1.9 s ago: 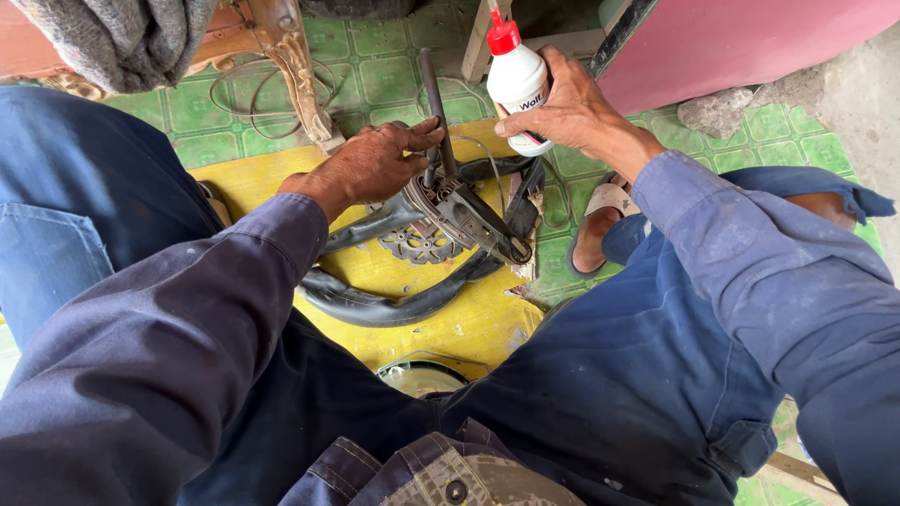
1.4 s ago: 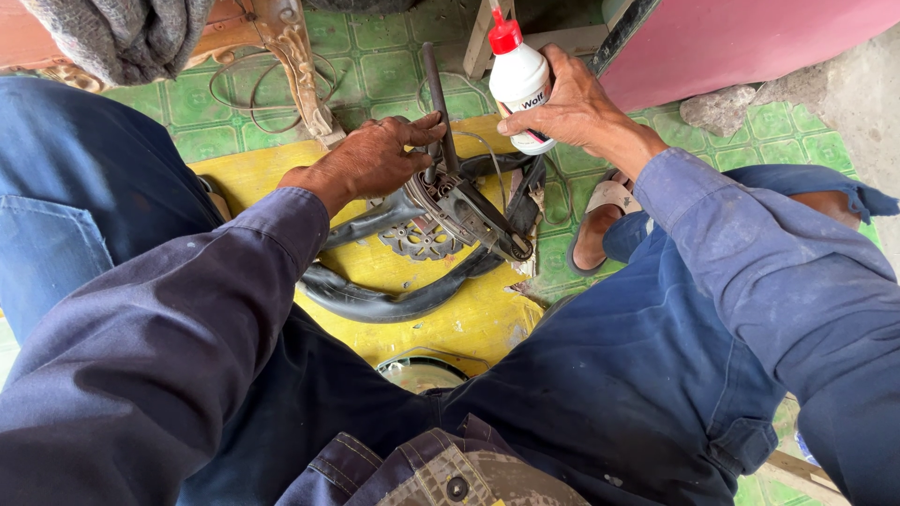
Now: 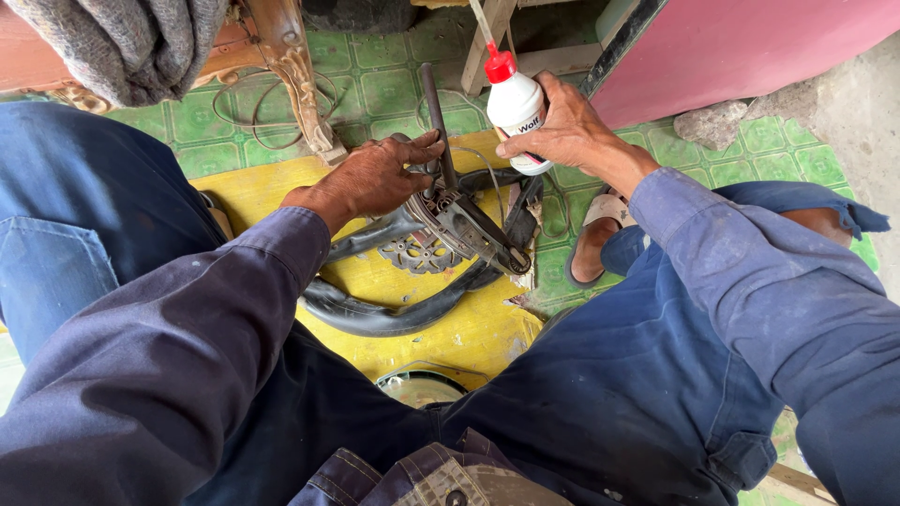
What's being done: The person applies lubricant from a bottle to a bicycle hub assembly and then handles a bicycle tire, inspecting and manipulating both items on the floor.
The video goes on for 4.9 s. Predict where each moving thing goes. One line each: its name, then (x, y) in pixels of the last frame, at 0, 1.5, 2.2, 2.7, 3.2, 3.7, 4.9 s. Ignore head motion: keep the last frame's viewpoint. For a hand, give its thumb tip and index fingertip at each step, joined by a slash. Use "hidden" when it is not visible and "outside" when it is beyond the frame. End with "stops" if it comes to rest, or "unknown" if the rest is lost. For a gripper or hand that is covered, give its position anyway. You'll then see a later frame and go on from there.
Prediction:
white squeeze bottle with red cap: (517, 115) (520, 120) (519, 121) (516, 122) (517, 125) (516, 134) (512, 139)
right hand: (505, 155)/(527, 101) (507, 159)/(529, 102) (507, 160)/(530, 107) (506, 162)/(528, 110) (506, 165)/(526, 110) (504, 168)/(529, 112) (504, 177)/(525, 122)

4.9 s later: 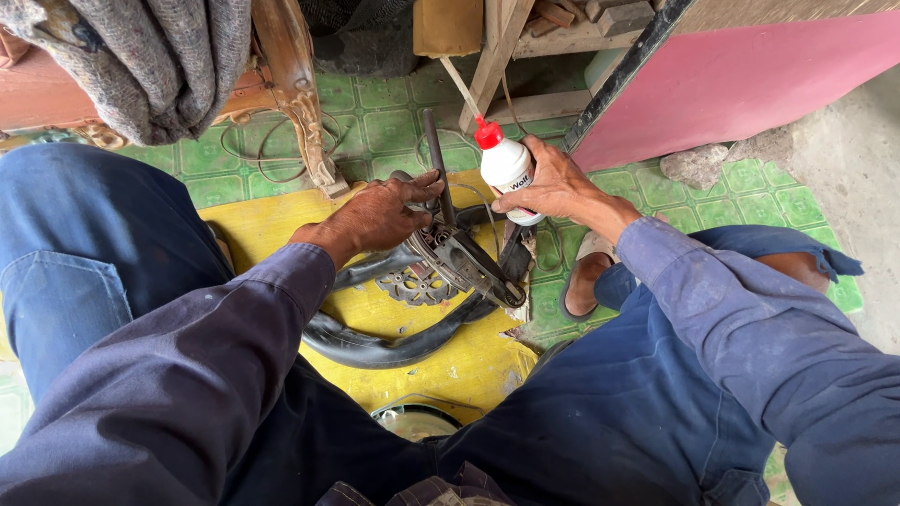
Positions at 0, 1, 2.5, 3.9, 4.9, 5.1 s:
white squeeze bottle with red cap: (508, 174) (511, 176) (524, 189) (530, 199) stops
right hand: (500, 210)/(520, 159) (504, 212)/(522, 163) (518, 227)/(531, 167) (529, 236)/(535, 180) (531, 245)/(536, 190) (532, 245)/(536, 190)

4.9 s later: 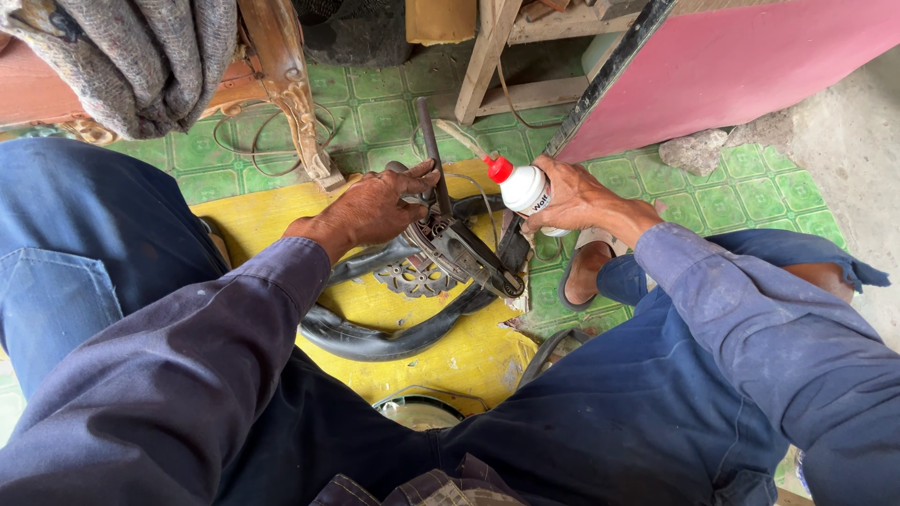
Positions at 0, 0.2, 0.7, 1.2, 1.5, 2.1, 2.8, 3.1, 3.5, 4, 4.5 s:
white squeeze bottle with red cap: (529, 194) (528, 193) (536, 196) (531, 190) (534, 174) (516, 161) (442, 180) (434, 191) (438, 184) (446, 182) (463, 182)
left hand: (423, 215)/(439, 177) (423, 215)/(437, 179) (453, 230)/(454, 183) (413, 219)/(405, 210) (387, 196)/(381, 207) (391, 192)/(379, 204) (441, 193)/(396, 162) (458, 209)/(414, 171) (466, 214)/(417, 159) (468, 212)/(423, 158) (483, 212)/(446, 161)
right hand: (528, 235)/(532, 178) (529, 235)/(533, 178) (531, 233)/(543, 180) (527, 217)/(531, 174) (528, 204)/(523, 158) (513, 196)/(513, 151) (448, 226)/(433, 167) (437, 236)/(419, 166) (445, 232)/(424, 151) (451, 238)/(434, 152) (468, 226)/(464, 151)

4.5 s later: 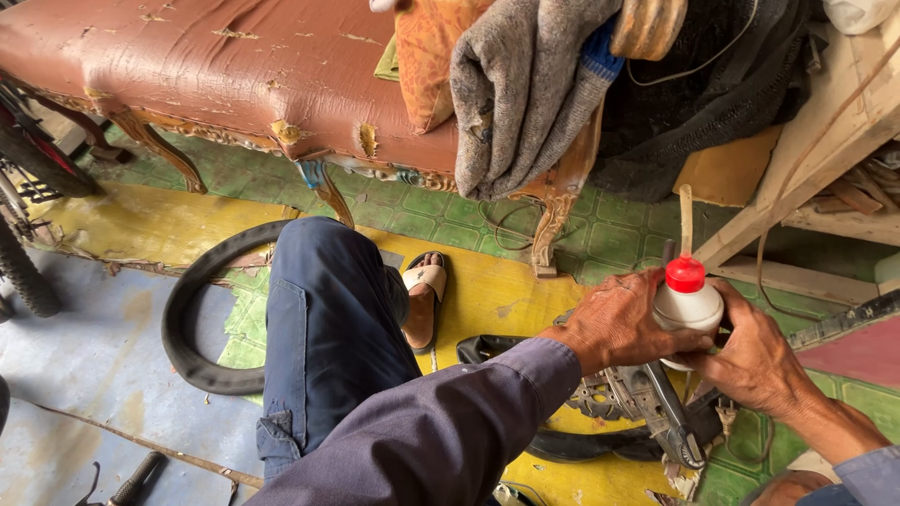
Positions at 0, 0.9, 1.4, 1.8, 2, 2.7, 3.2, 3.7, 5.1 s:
white squeeze bottle with red cap: (688, 313) (779, 348) (764, 386) (746, 386) (743, 386) (739, 381) (733, 378) (758, 380) (753, 297)
left hand: (709, 350)/(680, 289) (661, 388)/(644, 311) (599, 307)/(603, 296) (596, 306)/(598, 299) (617, 301)/(640, 285) (615, 322)/(659, 301) (616, 323)/(659, 301) (619, 319)/(658, 303) (567, 239)/(546, 280)
right hand: (671, 355)/(695, 286) (751, 377)/(792, 339) (756, 425)/(778, 379) (755, 433)/(762, 385) (757, 432)/(758, 384) (760, 416)/(760, 372) (753, 415)/(753, 371) (753, 421)/(768, 372) (716, 313)/(752, 282)

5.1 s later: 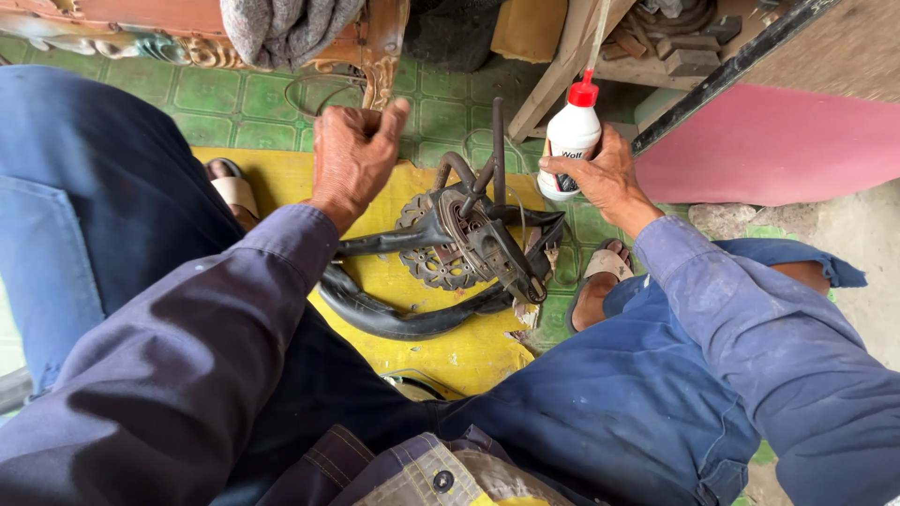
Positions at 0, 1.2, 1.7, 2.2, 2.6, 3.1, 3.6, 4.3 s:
white squeeze bottle with red cap: (571, 143) (567, 150) (542, 175) (528, 201) stops
left hand: (400, 102)/(388, 155) (341, 102)/(344, 148) (468, 205)/(459, 157) (495, 264)/(490, 198) (499, 271)/(497, 209) (501, 272)/(496, 213) stops
right hand: (545, 164)/(569, 131) (542, 171)/(566, 140) (531, 205)/(554, 164) (519, 235)/(532, 183) stops

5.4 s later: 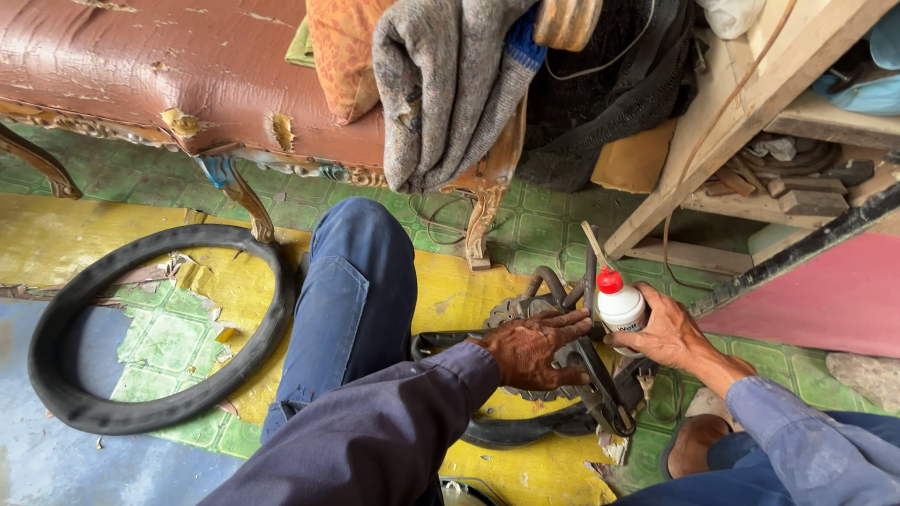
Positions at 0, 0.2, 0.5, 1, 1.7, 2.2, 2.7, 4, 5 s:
white squeeze bottle with red cap: (622, 309) (623, 310) (623, 309) (648, 294) (640, 289) (638, 292) (639, 284) (631, 308) (633, 315)
left hand: (586, 384)/(585, 323) (584, 383)/(585, 324) (588, 370)/(584, 321) (524, 365)/(536, 328) (533, 376)/(545, 322) (535, 367)/(531, 325) (529, 355)/(520, 333) (549, 364)/(533, 313) (552, 366)/(535, 316)
right hand: (608, 342)/(624, 297) (610, 342)/(626, 295) (607, 338)/(627, 292) (634, 323)/(661, 287) (625, 317)/(646, 277) (628, 322)/(643, 274) (629, 324)/(644, 278) (625, 339)/(637, 292) (629, 349)/(636, 299)

